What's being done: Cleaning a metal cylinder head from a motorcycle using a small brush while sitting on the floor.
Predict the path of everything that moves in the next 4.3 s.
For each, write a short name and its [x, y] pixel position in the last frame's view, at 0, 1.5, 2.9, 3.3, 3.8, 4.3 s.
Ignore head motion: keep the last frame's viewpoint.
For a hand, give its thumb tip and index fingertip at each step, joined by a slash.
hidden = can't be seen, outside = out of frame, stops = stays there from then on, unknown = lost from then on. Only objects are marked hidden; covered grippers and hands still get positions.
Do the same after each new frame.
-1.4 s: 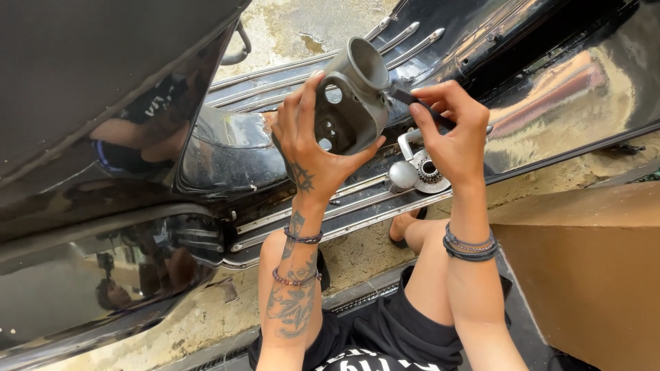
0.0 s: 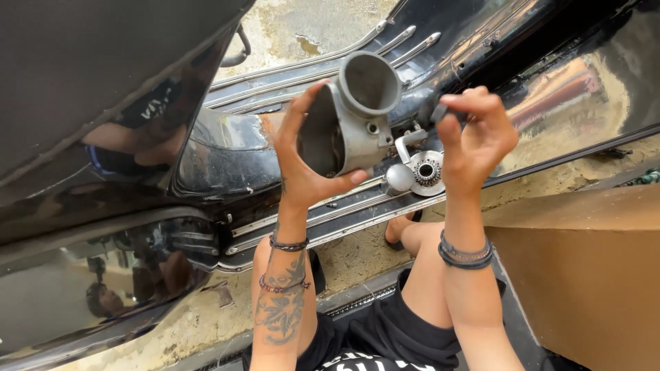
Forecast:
grey cast metal engine housing: [349, 118] [334, 158] [342, 154] [345, 155] [337, 146] [346, 136]
small blue-handled brush: [459, 115] [396, 165] [411, 135] [416, 139] [401, 142] [421, 133]
left hand: [369, 169]/[328, 86] [292, 116]/[333, 112] [300, 110]/[344, 91] [306, 112]/[351, 86] [304, 127]/[325, 77] [359, 142]/[314, 77]
right hand: [433, 115]/[439, 106] [360, 170]/[366, 154] [357, 179]/[383, 141] [357, 186]/[385, 149] [343, 181]/[371, 155] [356, 162]/[388, 138]

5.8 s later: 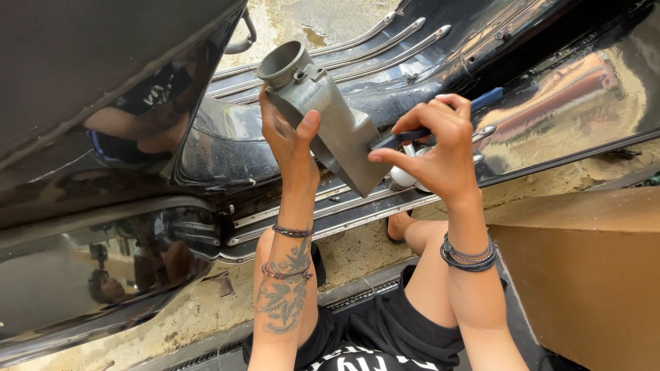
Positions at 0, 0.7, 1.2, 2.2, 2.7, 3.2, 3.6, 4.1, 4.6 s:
grey cast metal engine housing: [326, 118] [351, 149] [348, 149] [341, 152] [336, 151] [330, 152] [335, 157] [335, 151] [330, 147]
small blue-handled brush: [433, 124] [422, 137] [436, 128] [434, 123] [400, 151] [404, 157] [425, 136] [412, 145] [406, 149]
left hand: [320, 112]/[280, 72] [312, 107]/[341, 82] [312, 108]/[340, 88] [308, 113]/[334, 82] [304, 118]/[337, 94] [291, 119]/[331, 102] [283, 108]/[333, 92] [275, 102]/[354, 88] [266, 104]/[350, 86]
right hand: [364, 158]/[393, 135] [355, 179]/[385, 148] [360, 176]/[392, 143] [364, 162]/[397, 137] [342, 218]/[365, 173] [338, 220]/[369, 182] [373, 175]/[393, 143] [367, 169]/[382, 147] [355, 169]/[380, 155]

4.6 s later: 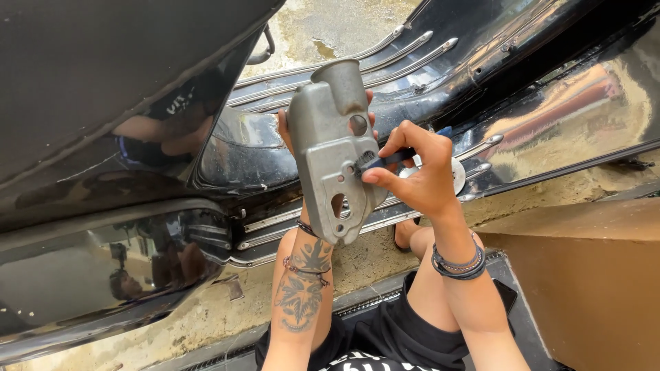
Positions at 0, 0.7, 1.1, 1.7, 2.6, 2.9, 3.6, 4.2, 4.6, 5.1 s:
grey cast metal engine housing: [334, 151] [344, 137] [346, 135] [341, 138] [354, 145] [353, 145] [358, 146] [354, 143] [354, 143] [354, 148]
small blue-handled brush: [406, 151] [417, 141] [412, 149] [400, 164] [435, 143] [427, 155] [426, 153] [409, 172] [425, 156] [425, 157]
left hand: [273, 110]/[353, 93] [296, 114]/[339, 102] [304, 118]/[346, 102] [296, 115]/[339, 96] [296, 129]/[339, 110] [296, 127]/[340, 108] [304, 121]/[346, 102] [302, 119]/[345, 100] [303, 125]/[346, 105] [300, 134]/[344, 113]
right hand: [358, 171]/[382, 157] [390, 137]/[405, 133] [396, 163]/[393, 148] [354, 217]/[374, 179] [372, 184]/[404, 153] [374, 201]/[401, 167] [370, 206]/[399, 167] [367, 235]/[390, 187] [362, 198]/[398, 166] [364, 195]/[400, 166]

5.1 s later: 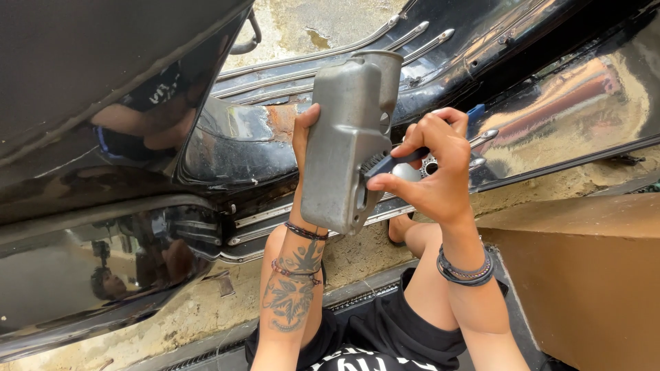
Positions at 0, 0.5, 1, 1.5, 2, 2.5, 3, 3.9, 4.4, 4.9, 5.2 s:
grey cast metal engine housing: [349, 140] [339, 134] [331, 129] [334, 129] [328, 128] [332, 129] [350, 140] [350, 140] [348, 135] [333, 131] [346, 141]
small blue-handled brush: [421, 147] [429, 139] [414, 148] [417, 145] [403, 158] [418, 142] [416, 150] [422, 146] [426, 139] [401, 164] [424, 140]
left hand: [293, 125]/[338, 104] [291, 121]/[335, 100] [291, 109]/[336, 88] [295, 115]/[338, 92] [294, 106]/[339, 85] [295, 124]/[340, 102] [301, 127]/[346, 104] [318, 123]/[344, 93] [324, 118]/[329, 78] [303, 115]/[347, 92] [310, 119]/[355, 102]
right hand: [358, 186]/[395, 157] [362, 179]/[401, 152] [355, 196]/[391, 165] [357, 193]/[391, 159] [349, 223]/[379, 182] [358, 179]/[392, 152] [359, 195]/[393, 158] [376, 173]/[403, 149] [379, 164]/[410, 147] [348, 236]/[376, 190] [366, 177]/[399, 150]

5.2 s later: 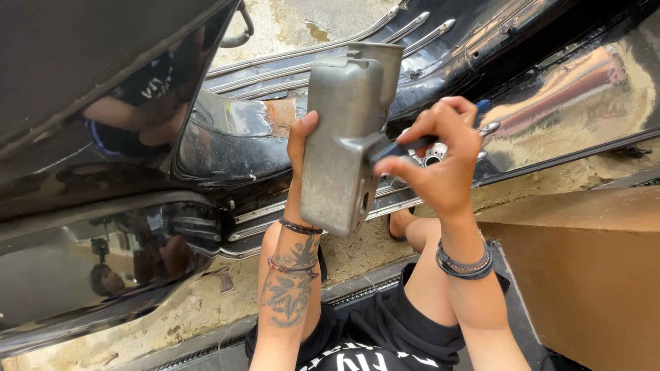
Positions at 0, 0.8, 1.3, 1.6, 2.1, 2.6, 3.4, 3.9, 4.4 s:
grey cast metal engine housing: [346, 138] [331, 137] [311, 123] [311, 122] [308, 125] [312, 124] [331, 134] [311, 124] [337, 135]
small blue-handled brush: [426, 137] [426, 125] [403, 142] [383, 164] [381, 167] [411, 135] [421, 131] [405, 139] [427, 122]
left hand: [310, 116]/[356, 98] [297, 131]/[334, 108] [294, 127]/[326, 103] [293, 124]/[322, 100] [292, 112]/[313, 87] [297, 123]/[312, 97] [308, 126]/[312, 98] [300, 120]/[298, 92] [315, 120]/[307, 91]
right hand: [367, 174]/[400, 147] [358, 160]/[394, 133] [338, 200]/[370, 167] [316, 232]/[344, 192] [322, 240]/[348, 194] [343, 174]/[379, 145] [349, 173]/[386, 142] [340, 191]/[373, 160] [364, 153]/[399, 127]

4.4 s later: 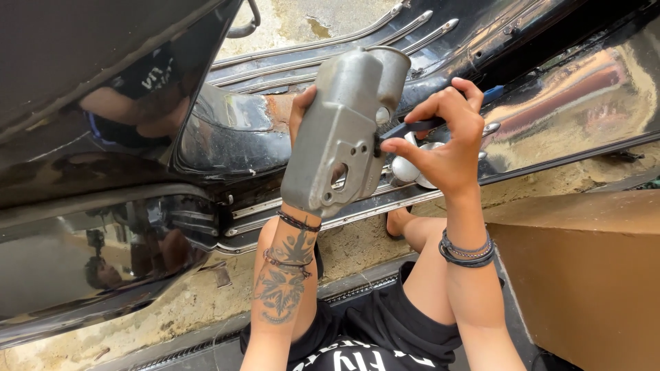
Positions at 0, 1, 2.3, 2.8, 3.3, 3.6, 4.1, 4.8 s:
grey cast metal engine housing: [342, 131] [346, 134] [337, 125] [323, 119] [317, 120] [313, 119] [318, 116] [317, 110]
small blue-handled brush: [436, 120] [434, 118] [412, 138] [404, 151] [416, 136] [422, 140] [446, 134] [467, 124]
left hand: [321, 115]/[313, 86] [343, 106]/[346, 68] [306, 95]/[325, 80] [296, 93]/[313, 81] [288, 95]/[303, 86] [285, 101]/[299, 94] [280, 95]/[292, 96] [281, 92]/[292, 86]
right hand: [371, 149]/[407, 124] [385, 125]/[411, 119] [366, 183]/[388, 147] [354, 215]/[382, 174] [355, 179]/[386, 153] [353, 177]/[391, 159] [357, 163]/[399, 156] [376, 141]/[417, 137]

